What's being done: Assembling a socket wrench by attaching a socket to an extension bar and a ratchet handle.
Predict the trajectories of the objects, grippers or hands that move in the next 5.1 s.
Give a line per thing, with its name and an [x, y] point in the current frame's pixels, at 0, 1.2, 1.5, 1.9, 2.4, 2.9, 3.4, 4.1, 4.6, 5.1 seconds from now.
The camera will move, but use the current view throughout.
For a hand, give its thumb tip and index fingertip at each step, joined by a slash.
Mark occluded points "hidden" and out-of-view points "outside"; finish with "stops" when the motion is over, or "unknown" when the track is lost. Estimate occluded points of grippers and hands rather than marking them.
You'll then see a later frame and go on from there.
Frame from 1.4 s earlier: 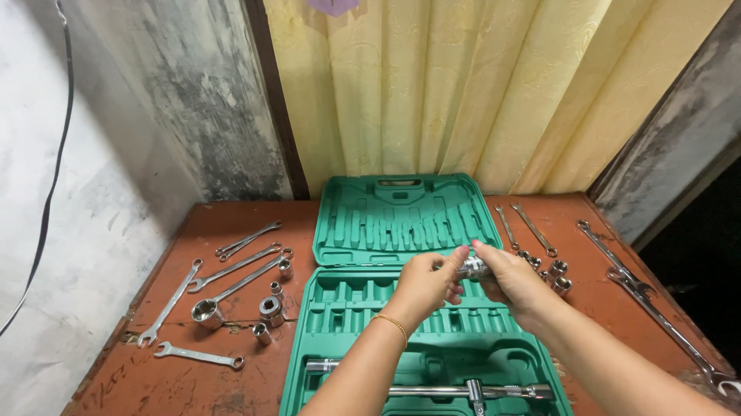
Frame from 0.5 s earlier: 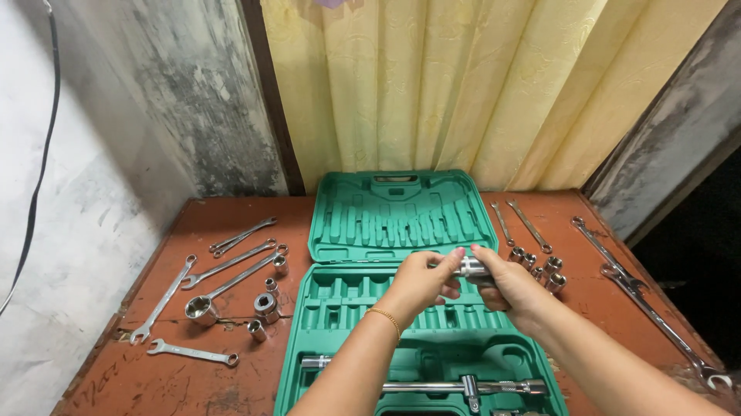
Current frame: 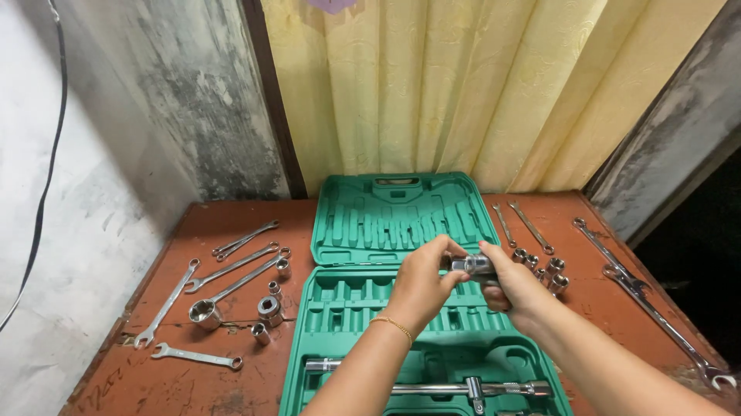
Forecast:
chrome deep socket: [467, 265] [453, 266] [461, 271] [455, 263] [463, 268] [463, 268] [465, 282] [445, 322] [438, 321] [445, 321]
folded grey cloth: [487, 274] [477, 291] [484, 291] [480, 283] [486, 289] [481, 287] [488, 302] [470, 310] stops
left hand: [466, 277]/[464, 256] [450, 277]/[448, 254] [468, 268]/[453, 266] [457, 275]/[450, 256] [454, 251]/[453, 272] [457, 267]/[455, 268] [457, 292]/[458, 273] [450, 329]/[440, 322] [445, 328]/[435, 319] [441, 311]/[439, 316]
right hand: [475, 240]/[479, 271] [471, 238]/[459, 280] [467, 249]/[467, 277] [465, 246]/[470, 279] [474, 247]/[472, 275] [480, 259]/[468, 283] [486, 258]/[468, 286] [453, 312]/[460, 323] stops

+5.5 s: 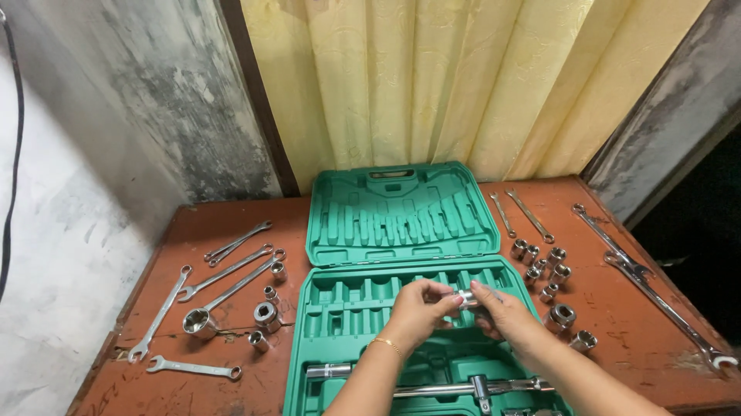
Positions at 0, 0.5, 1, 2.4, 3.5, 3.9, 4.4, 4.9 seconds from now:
chrome deep socket: [464, 299] [464, 285] [476, 292] [433, 264] [448, 250] [442, 240] [431, 255] [423, 263]
folded grey cloth: [489, 300] [486, 299] [496, 307] [458, 256] [471, 242] [463, 253] [455, 246] [447, 267]
left hand: [460, 297]/[451, 294] [455, 259]/[461, 292] [479, 300]/[477, 284] [429, 254]/[431, 268] [443, 241]/[444, 250] [438, 240]/[433, 236] [425, 236]/[424, 255] [423, 269]/[420, 262]
right hand: [474, 282]/[466, 307] [479, 270]/[474, 293] [487, 271]/[484, 296] [441, 245]/[445, 265] [449, 232]/[456, 251] [448, 216]/[444, 239] [437, 233]/[442, 252] [432, 261]/[424, 273]

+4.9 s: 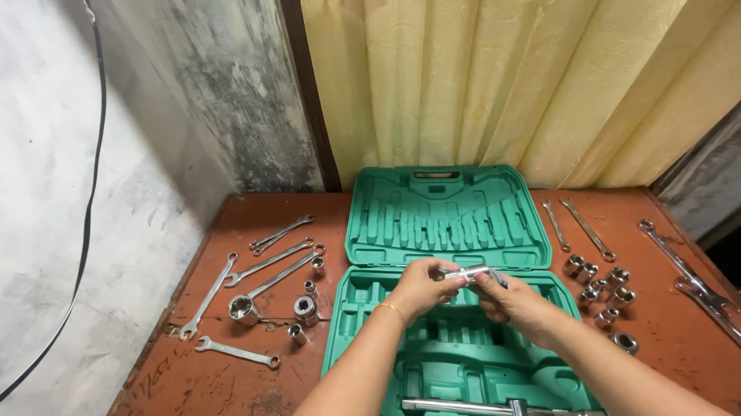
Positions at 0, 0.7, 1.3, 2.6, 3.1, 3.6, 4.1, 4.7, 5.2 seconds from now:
chrome deep socket: [465, 274] [461, 299] [407, 249] [339, 208] [340, 168] [346, 171] [435, 233] [476, 253] [474, 246]
folded grey cloth: [492, 281] [485, 312] [528, 242] [546, 217] [553, 172] [550, 176] [497, 226] [501, 263] [502, 241]
green plastic tool case: [448, 270] [448, 270] [448, 270] [448, 263] [448, 216] stops
left hand: [465, 280]/[462, 272] [464, 312]/[461, 295] [426, 261]/[414, 267] [339, 223]/[343, 218] [339, 178]/[342, 176] [353, 176]/[352, 175] [444, 240]/[441, 242] [487, 272]/[475, 246] [472, 220]/[469, 246]
right hand: [477, 273]/[466, 284] [476, 283]/[467, 307] [501, 250]/[514, 248] [544, 233]/[541, 219] [545, 185]/[554, 168] [540, 182]/[562, 159] [489, 227]/[493, 210] [483, 231]/[481, 240] [485, 226]/[486, 232]

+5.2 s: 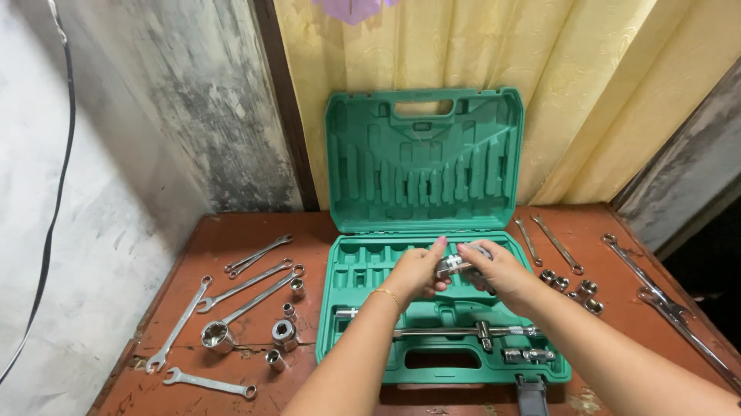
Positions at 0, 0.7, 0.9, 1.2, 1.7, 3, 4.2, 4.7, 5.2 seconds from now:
chrome deep socket: [450, 265] [448, 262] [452, 267] [461, 273] [462, 273] [460, 280] [487, 290] [489, 282] [478, 283]
folded grey cloth: [476, 259] [474, 277] [477, 282] [488, 289] [486, 284] [485, 270] [514, 291] [502, 296] [498, 297]
left hand: [447, 238]/[445, 265] [454, 271]/[442, 254] [460, 281]/[450, 257] [467, 287]/[457, 271] [458, 257]/[455, 273] [467, 265]/[461, 281] [486, 271]/[484, 293] [485, 280]/[476, 271] [472, 268]/[465, 283]
right hand: [460, 245]/[461, 251] [458, 234]/[457, 265] [456, 242]/[458, 266] [469, 255]/[472, 275] [466, 253]/[467, 264] [461, 256]/[466, 270] [492, 268]/[494, 281] [489, 258]/[494, 282] [482, 263]/[483, 277]

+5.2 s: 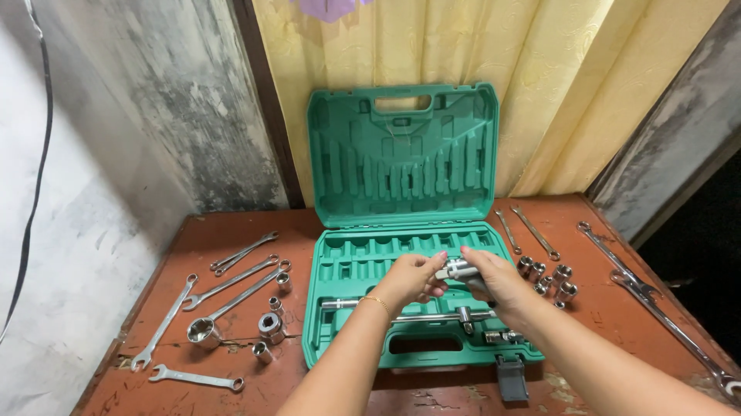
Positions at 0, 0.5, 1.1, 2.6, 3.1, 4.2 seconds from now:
chrome deep socket: [456, 269] [453, 269] [445, 274] [440, 270] [438, 280] [456, 279]
folded grey cloth: [475, 281] [475, 289] [468, 273] [464, 293] [469, 269] [484, 278]
left hand: [450, 255]/[445, 270] [452, 283]/[443, 257] [441, 263]/[438, 270] [454, 277]/[434, 259] [432, 257]/[437, 280] [454, 274]/[448, 274]
right hand: [458, 248]/[460, 262] [453, 251]/[455, 273] [441, 257]/[449, 270] [456, 254]/[452, 268] [448, 260]/[449, 268] [463, 262]/[467, 274]

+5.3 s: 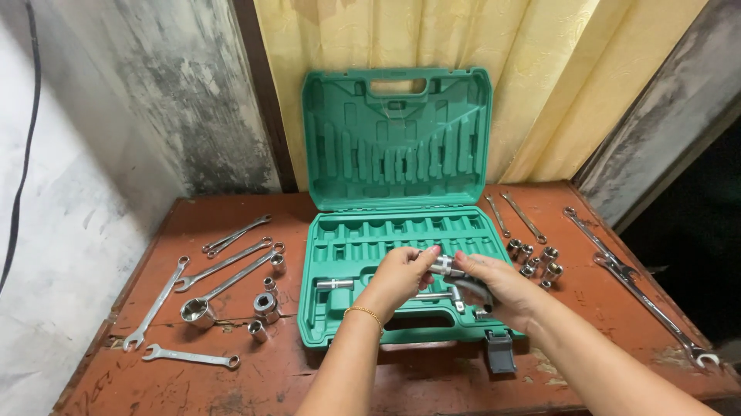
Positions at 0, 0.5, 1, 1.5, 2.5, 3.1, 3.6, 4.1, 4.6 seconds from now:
chrome deep socket: [443, 266] [445, 264] [448, 261] [444, 268] [443, 261] [425, 274] [429, 263] [431, 255] [446, 261]
folded grey cloth: [472, 288] [476, 285] [475, 285] [469, 286] [464, 280] [447, 292] [453, 282] [460, 278] [473, 263]
left hand: [438, 251]/[435, 268] [438, 250]/[435, 263] [451, 262]/[440, 249] [446, 258]/[436, 268] [444, 251]/[438, 254] [425, 264]/[419, 266] [440, 266]/[427, 261] [446, 262]/[430, 250] [442, 250]/[434, 268]
right hand: [453, 250]/[456, 272] [452, 250]/[457, 270] [463, 243]/[462, 268] [450, 249]/[456, 267] [449, 245]/[447, 263] [430, 255]/[432, 276] [440, 245]/[444, 266] [443, 242]/[449, 259] [456, 244]/[460, 256]

